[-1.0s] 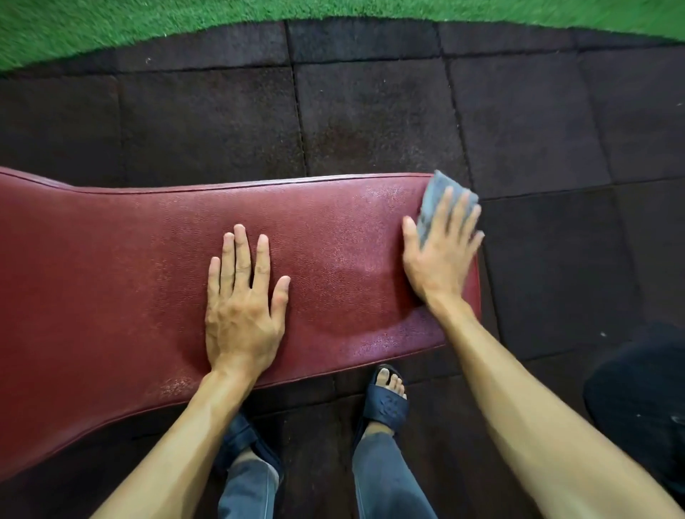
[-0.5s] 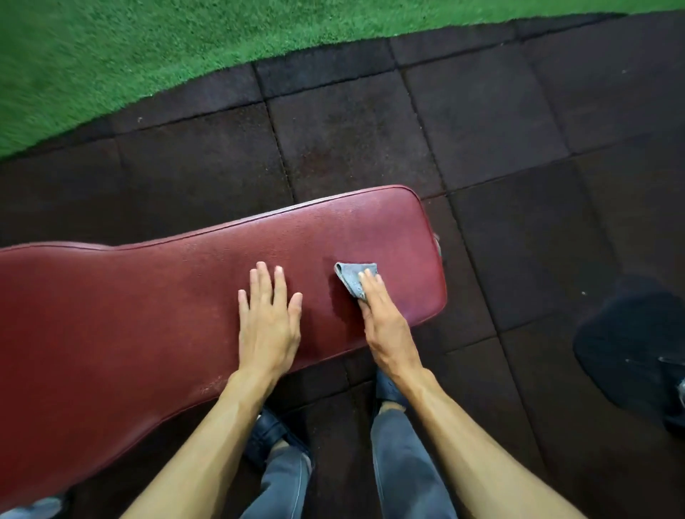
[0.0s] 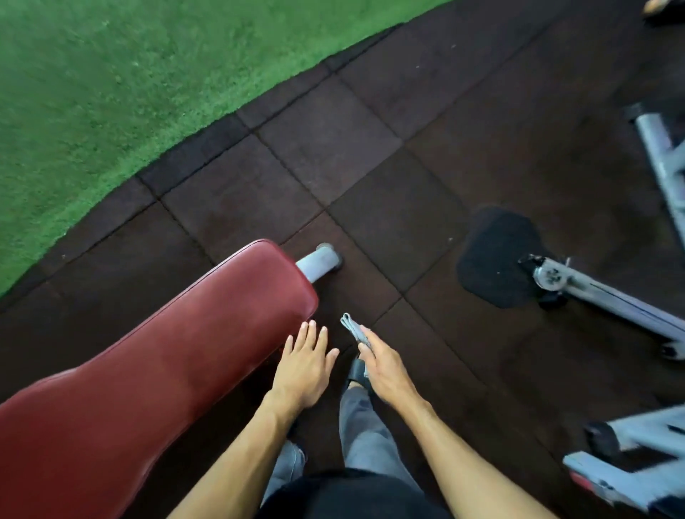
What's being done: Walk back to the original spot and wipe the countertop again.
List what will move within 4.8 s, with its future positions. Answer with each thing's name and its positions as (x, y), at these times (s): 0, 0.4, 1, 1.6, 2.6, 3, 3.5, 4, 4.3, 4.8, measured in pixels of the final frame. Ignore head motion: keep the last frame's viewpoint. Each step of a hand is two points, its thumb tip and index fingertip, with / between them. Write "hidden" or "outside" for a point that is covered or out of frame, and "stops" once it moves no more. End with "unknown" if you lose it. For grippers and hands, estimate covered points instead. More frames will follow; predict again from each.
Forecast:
gray-blue cleaning cloth: (354, 330) (481, 237) outside outside outside outside outside outside outside outside
left hand: (336, 348)/(323, 325) (481, 233)/(452, 222) outside outside outside outside outside outside outside outside
right hand: (361, 346)/(358, 326) (489, 248)/(484, 235) (586, 3)/(581, 2) outside outside outside outside outside outside outside

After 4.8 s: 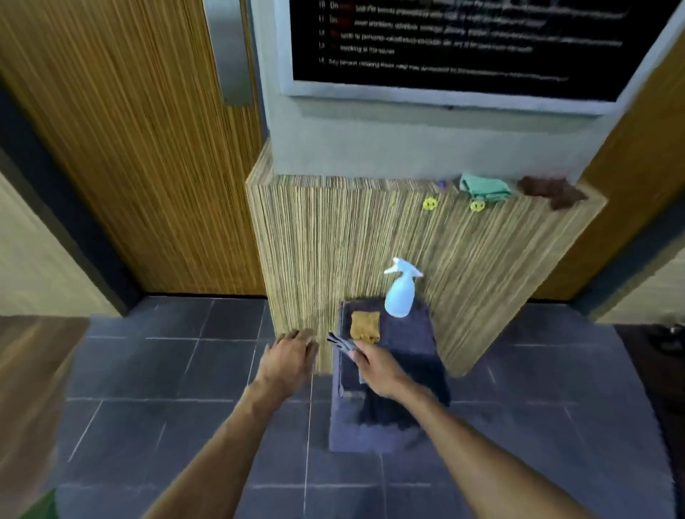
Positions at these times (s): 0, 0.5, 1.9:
gray-blue cleaning cloth: (342, 345) (306, 168) (316, 178)
left hand: (316, 338)/(312, 337) (280, 168)/(277, 161) (292, 180)/(280, 172)
right hand: (350, 349)/(348, 348) (330, 176)/(307, 158) (324, 200)/(300, 174)

